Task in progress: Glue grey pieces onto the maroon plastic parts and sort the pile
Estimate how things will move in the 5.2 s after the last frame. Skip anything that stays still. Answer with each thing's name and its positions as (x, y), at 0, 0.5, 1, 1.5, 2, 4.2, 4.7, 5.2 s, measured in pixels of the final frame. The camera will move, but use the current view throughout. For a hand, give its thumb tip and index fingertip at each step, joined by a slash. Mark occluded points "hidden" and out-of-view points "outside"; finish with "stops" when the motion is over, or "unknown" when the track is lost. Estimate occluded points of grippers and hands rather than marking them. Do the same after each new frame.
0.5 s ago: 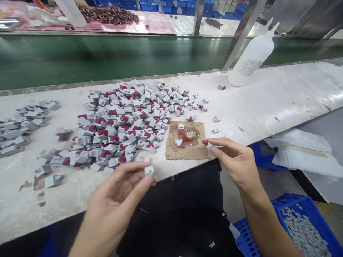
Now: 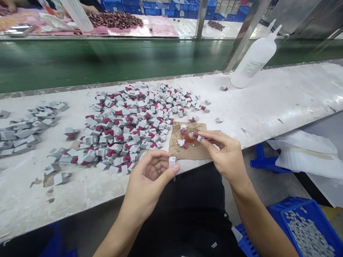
maroon part with grey end: (197, 137) (192, 153) (188, 159) (185, 167) hidden hidden hidden hidden
grey plastic piece: (172, 161) (176, 154) (180, 157) (179, 167) hidden hidden hidden hidden
maroon part with grey end: (224, 89) (224, 89) (224, 89) (224, 89) (223, 88) (216, 151) (200, 138) (196, 137)
grey plastic piece: hidden hidden hidden hidden hidden hidden (174, 176) (181, 167)
left hand: (180, 164)/(170, 157) (185, 160)/(175, 153) (190, 163)/(181, 155) (185, 169)/(181, 164) unknown
right hand: (200, 139)/(196, 133) (194, 157)/(192, 149) (191, 162)/(188, 155) (186, 171)/(184, 164) (221, 95)/(215, 82) (219, 153)/(217, 148) (204, 141)/(200, 135) (200, 139)/(195, 134)

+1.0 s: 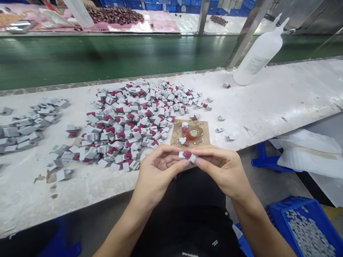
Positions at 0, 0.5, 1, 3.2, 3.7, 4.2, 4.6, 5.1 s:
maroon part with grey end: (190, 156) (187, 165) hidden hidden hidden hidden hidden hidden
grey plastic piece: (182, 155) (180, 164) hidden hidden hidden hidden hidden hidden
maroon part with grey end: (226, 86) (226, 86) (225, 85) (218, 149) (202, 135) (197, 135) (198, 134) (199, 149)
grey plastic piece: hidden hidden hidden hidden (175, 173) (182, 165) (187, 158) (189, 148)
left hand: (192, 161)/(183, 153) (187, 167)/(183, 162) unknown
right hand: (193, 160)/(189, 152) (188, 169)/(185, 162) (223, 92)/(218, 79) (221, 151)/(219, 147) (206, 139)/(201, 133) (202, 136)/(196, 132) (203, 136)/(198, 132) (201, 151)/(198, 144)

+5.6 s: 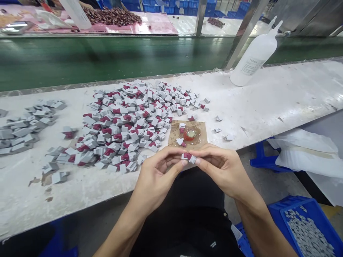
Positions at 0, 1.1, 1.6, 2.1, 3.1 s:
maroon part with grey end: (190, 158) (132, 122) hidden hidden hidden
grey plastic piece: (184, 156) (127, 126) hidden hidden hidden
small grey plastic bits: (226, 138) (226, 138) (226, 138) (227, 136) (224, 110)
left hand: (190, 160)/(189, 154) (133, 125)/(129, 120) (143, 136)/(123, 117) (179, 159)/(178, 149) (185, 160)/(191, 156)
right hand: (194, 160)/(188, 155) (209, 148)/(208, 136) (205, 154)/(205, 148) (226, 138)/(221, 133) (220, 108)/(216, 108)

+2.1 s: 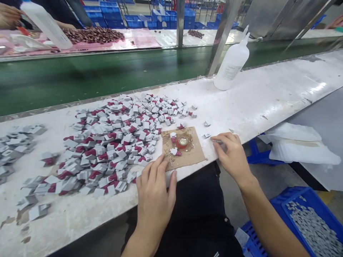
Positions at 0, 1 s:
small grey plastic bits: (217, 141) (211, 114)
left hand: (171, 171)/(169, 161) (178, 171)/(183, 166)
right hand: (216, 142)/(210, 138) (207, 113)/(204, 113)

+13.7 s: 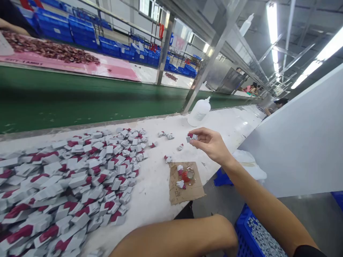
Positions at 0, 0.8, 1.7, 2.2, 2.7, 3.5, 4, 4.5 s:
maroon part with two grey ends: (192, 137) (292, 141) (279, 147) (286, 174) outside outside outside outside
left hand: (266, 250)/(251, 236) (287, 146)/(287, 144) (278, 152)/(271, 150) (294, 170)/(270, 184) outside outside outside outside
right hand: (187, 141)/(187, 135) (297, 152)/(301, 138) (281, 155)/(288, 140) (272, 178)/(280, 168) outside outside outside outside

